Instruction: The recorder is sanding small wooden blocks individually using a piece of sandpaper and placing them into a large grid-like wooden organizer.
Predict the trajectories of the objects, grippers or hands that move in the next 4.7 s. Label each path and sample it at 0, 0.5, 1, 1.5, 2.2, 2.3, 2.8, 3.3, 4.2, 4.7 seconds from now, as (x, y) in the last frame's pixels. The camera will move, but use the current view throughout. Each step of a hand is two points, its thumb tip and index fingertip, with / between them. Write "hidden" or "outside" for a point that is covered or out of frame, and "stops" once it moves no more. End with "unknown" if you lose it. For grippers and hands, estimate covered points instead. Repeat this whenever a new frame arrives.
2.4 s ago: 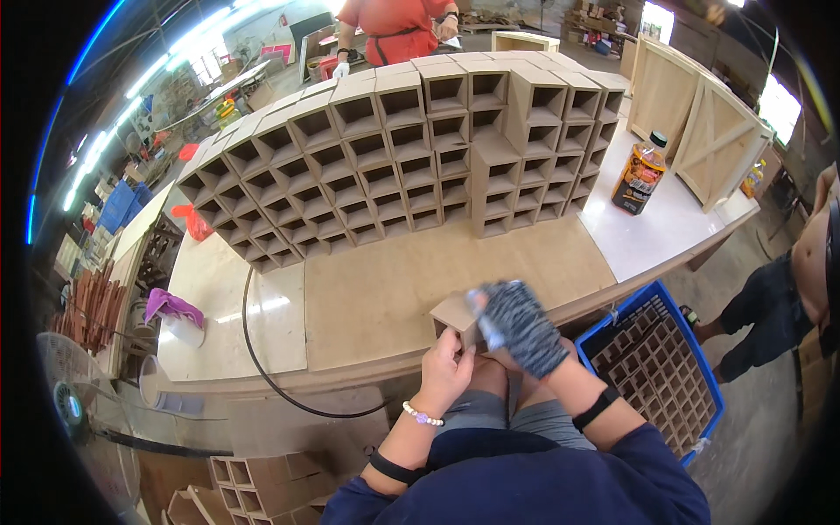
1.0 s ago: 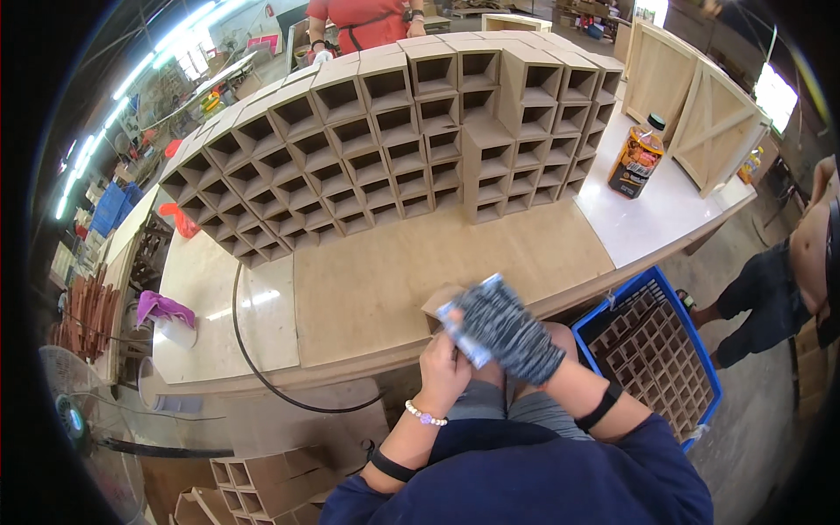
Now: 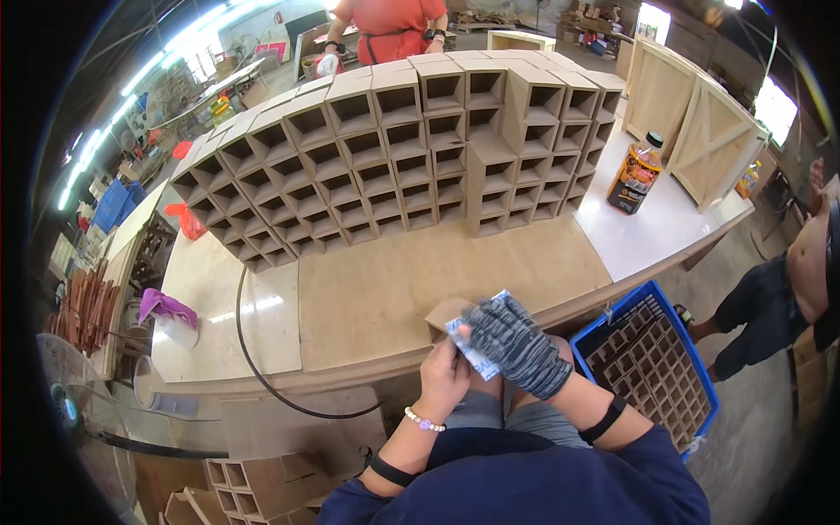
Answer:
small hollow wooden block: (448, 319) (444, 320) (436, 316) (435, 321) (441, 326) (435, 331) (450, 365) (439, 366) (426, 361) (434, 361)
sandpaper sheet with blue-white backing: (478, 341) (484, 304) (459, 343) (473, 325) (497, 299) (478, 338) (478, 319) (473, 348) (455, 359) (496, 310)
left hand: (467, 353)/(461, 348) (456, 344)/(451, 328) (461, 347)/(454, 346) (418, 333)/(426, 314) (424, 347)/(427, 321) (424, 350)/(429, 324) (418, 335)/(444, 346) (414, 329)/(440, 340) (402, 347)/(423, 341) (388, 352)/(415, 336)
right hand: (493, 326)/(479, 304) (490, 311)/(477, 279) (462, 337)/(450, 308) (486, 328)/(480, 288) (499, 305)/(493, 274) (488, 338)/(477, 307) (493, 334)/(467, 312) (480, 363)/(455, 341) (467, 349)/(450, 324) (501, 320)/(486, 290)

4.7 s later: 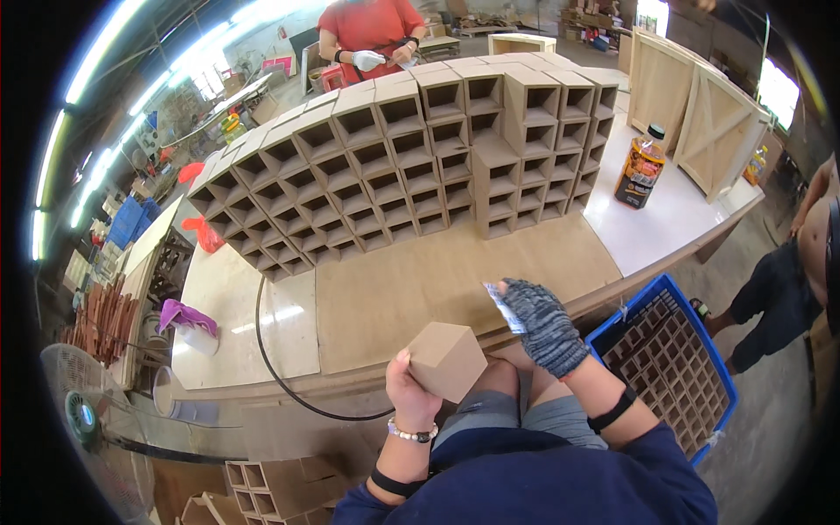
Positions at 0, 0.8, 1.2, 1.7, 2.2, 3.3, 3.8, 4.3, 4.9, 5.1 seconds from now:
small hollow wooden block: (446, 360) (455, 354) (453, 349) (452, 345) (448, 344) (441, 347) (437, 346) (433, 336) stops
sandpaper sheet with blue-white backing: (505, 308) (504, 318) (488, 319) (500, 321) (498, 314) (507, 306) (498, 316) (508, 301) (495, 331) (472, 352)
left hand: (402, 351)/(427, 336) (432, 358)/(442, 334) (431, 348)/(437, 329) (432, 361)/(435, 328) (435, 367)/(434, 348) (414, 366)/(417, 332) (421, 365)/(421, 337) (414, 367)/(411, 333) (402, 362)/(419, 327) (406, 367)/(430, 333)
right hand: (512, 319)/(495, 290) (506, 321)/(488, 299) (498, 323)/(476, 305) (499, 320)/(486, 289) (500, 322)/(489, 290) (511, 311)/(497, 274) (501, 323)/(485, 297) (526, 309)/(504, 280) (497, 337)/(483, 311) (478, 358)/(461, 340)

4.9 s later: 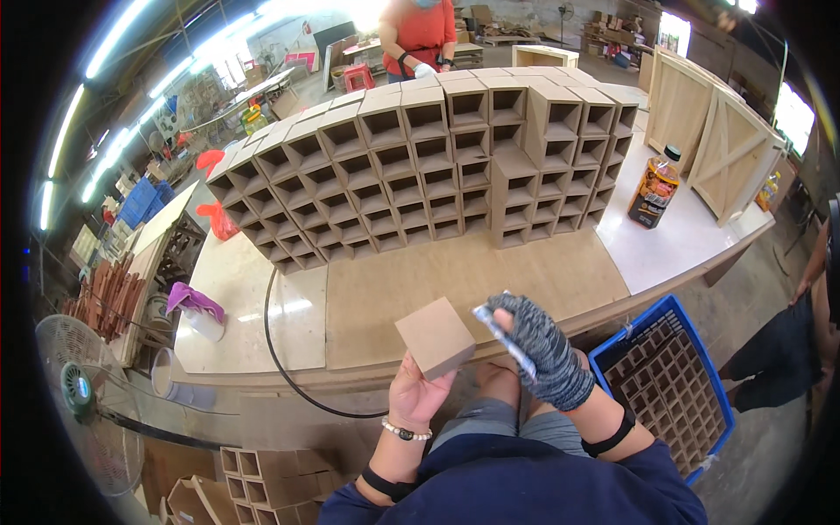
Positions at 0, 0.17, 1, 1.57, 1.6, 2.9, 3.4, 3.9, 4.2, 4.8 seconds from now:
small hollow wooden block: (436, 337) (436, 338) (464, 359) (450, 355) (449, 353) (444, 345) (334, 450) (341, 484) (350, 483) (358, 497)
sandpaper sheet with blue-white backing: (504, 337) (481, 357) (502, 320) (476, 349) (471, 351) (477, 354) (499, 309) (498, 323) (495, 324) (508, 322)
left hand: (409, 362)/(428, 329) (413, 368)/(439, 336) (455, 385)/(457, 363) (465, 367)/(465, 355) (467, 367)/(467, 356) (444, 350)/(447, 348) (341, 455)/(331, 456) (340, 485)/(333, 488) (358, 494)/(356, 497) (370, 508)/(367, 512)
right hand: (506, 343)/(494, 317) (486, 363)/(470, 343) (506, 330)/(491, 303) (495, 346)/(476, 318) (486, 352)/(466, 325) (494, 356)/(470, 337) (516, 313)/(487, 296) (507, 330)/(488, 308) (502, 333)/(484, 310) (531, 328)/(498, 307)

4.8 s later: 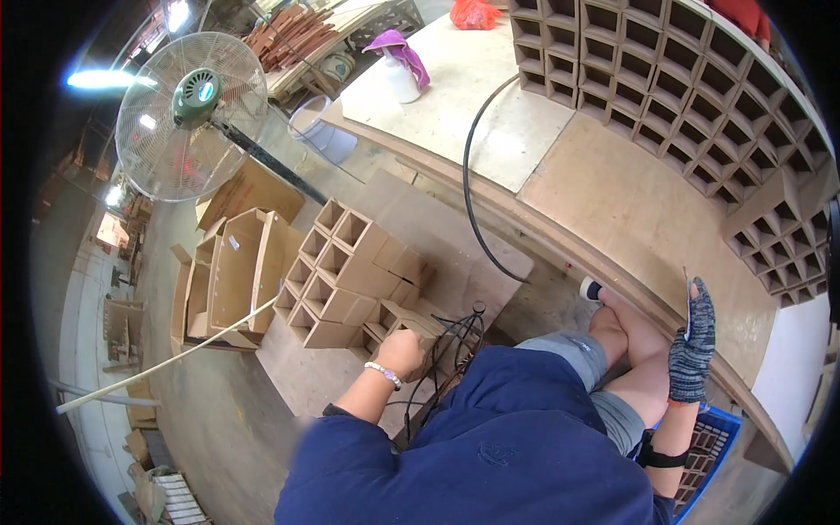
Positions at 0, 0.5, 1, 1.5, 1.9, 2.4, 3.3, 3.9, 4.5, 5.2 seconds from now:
sandpaper sheet with blue-white backing: (688, 304) (694, 321) (716, 355) (733, 352) (724, 340) (718, 299) (718, 300) (716, 299) (722, 305) (735, 317)
small hollow wooden block: (768, 207) (768, 207) (768, 207) (768, 207) (768, 207) (768, 207) (768, 207) (762, 186) (653, 249) (654, 251)
left hand: (419, 347)/(412, 347) outside/(622, 503) outside outside outside unknown
right hand: (694, 328)/(695, 285) (695, 333)/(705, 302) (712, 366)/(732, 343) (713, 359)/(732, 348) (736, 348)/(729, 332) (719, 303)/(722, 294) (717, 304)/(724, 294) (714, 306)/(721, 299) (721, 308)/(725, 303) (710, 317)/(744, 296)

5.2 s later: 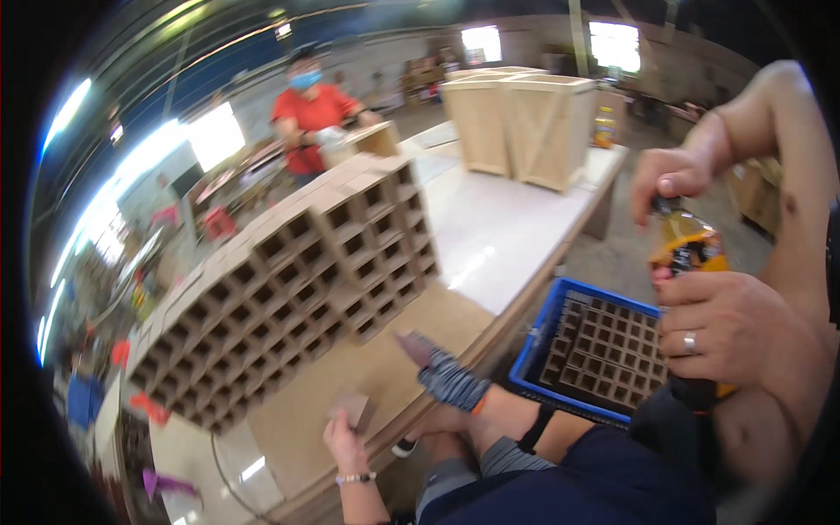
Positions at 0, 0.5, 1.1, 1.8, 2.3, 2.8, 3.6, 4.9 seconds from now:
sandpaper sheet with blue-white backing: (416, 349) (385, 388) (395, 414) (406, 405) (416, 368) (407, 417) (408, 374) (394, 416)
small hollow wooden block: (352, 413) (363, 412) (366, 415) (371, 418) (390, 419) (370, 415) (378, 410) (373, 422)
left hand: (340, 411)/(345, 409) (339, 412)/(351, 400) (356, 422)/(371, 412) (370, 416)/(377, 410) (367, 420)/(377, 412) (367, 423)/(376, 416) (404, 427)/(397, 432) (408, 430)/(402, 439)
right hand: (408, 379)/(401, 338) (387, 401)/(362, 386) (390, 439)/(367, 421) (403, 414)/(386, 407) (413, 383)/(393, 364) (411, 415)/(386, 402) (409, 384)/(392, 366) (401, 413)/(378, 394)

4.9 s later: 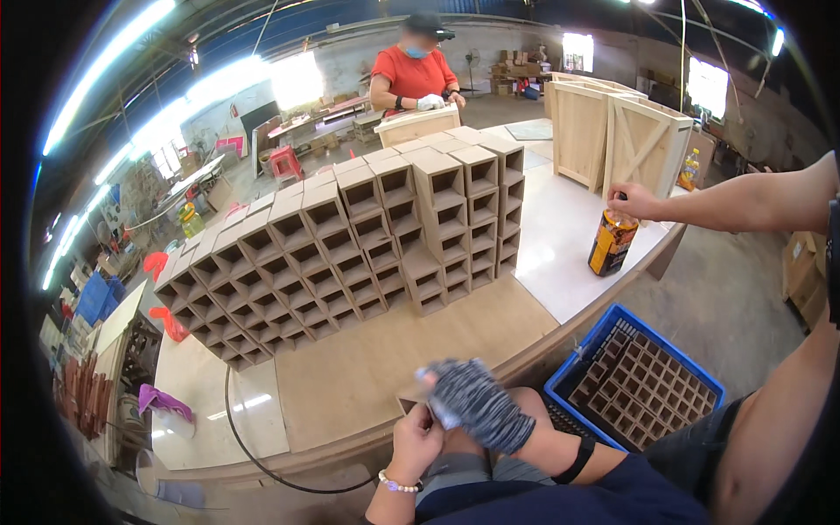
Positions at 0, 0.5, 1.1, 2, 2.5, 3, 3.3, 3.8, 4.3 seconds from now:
sandpaper sheet with blue-white backing: (442, 400) (455, 378) (446, 414) (447, 391) (443, 397) (446, 383) (440, 401) (519, 377) (557, 394)
small hollow wooden block: (415, 400) (426, 398) (414, 399) (418, 393) (410, 396) (411, 395) (407, 399) (446, 401) (438, 412)
left hand: (448, 417)/(438, 425) (446, 417)/(440, 423) (447, 421)/(443, 417) (445, 420)/(432, 428) (435, 421)/(435, 413) (433, 422)/(429, 419) (434, 427)/(435, 416) (451, 427)/(448, 418) (444, 435)/(442, 420)
right hand: (449, 399)/(433, 374) (463, 381)/(451, 358) (453, 411)/(437, 382) (452, 397)/(433, 367) (446, 404)/(436, 363) (445, 387)/(437, 359) (431, 409)/(420, 384) (521, 386)/(523, 348) (569, 412)/(590, 367)

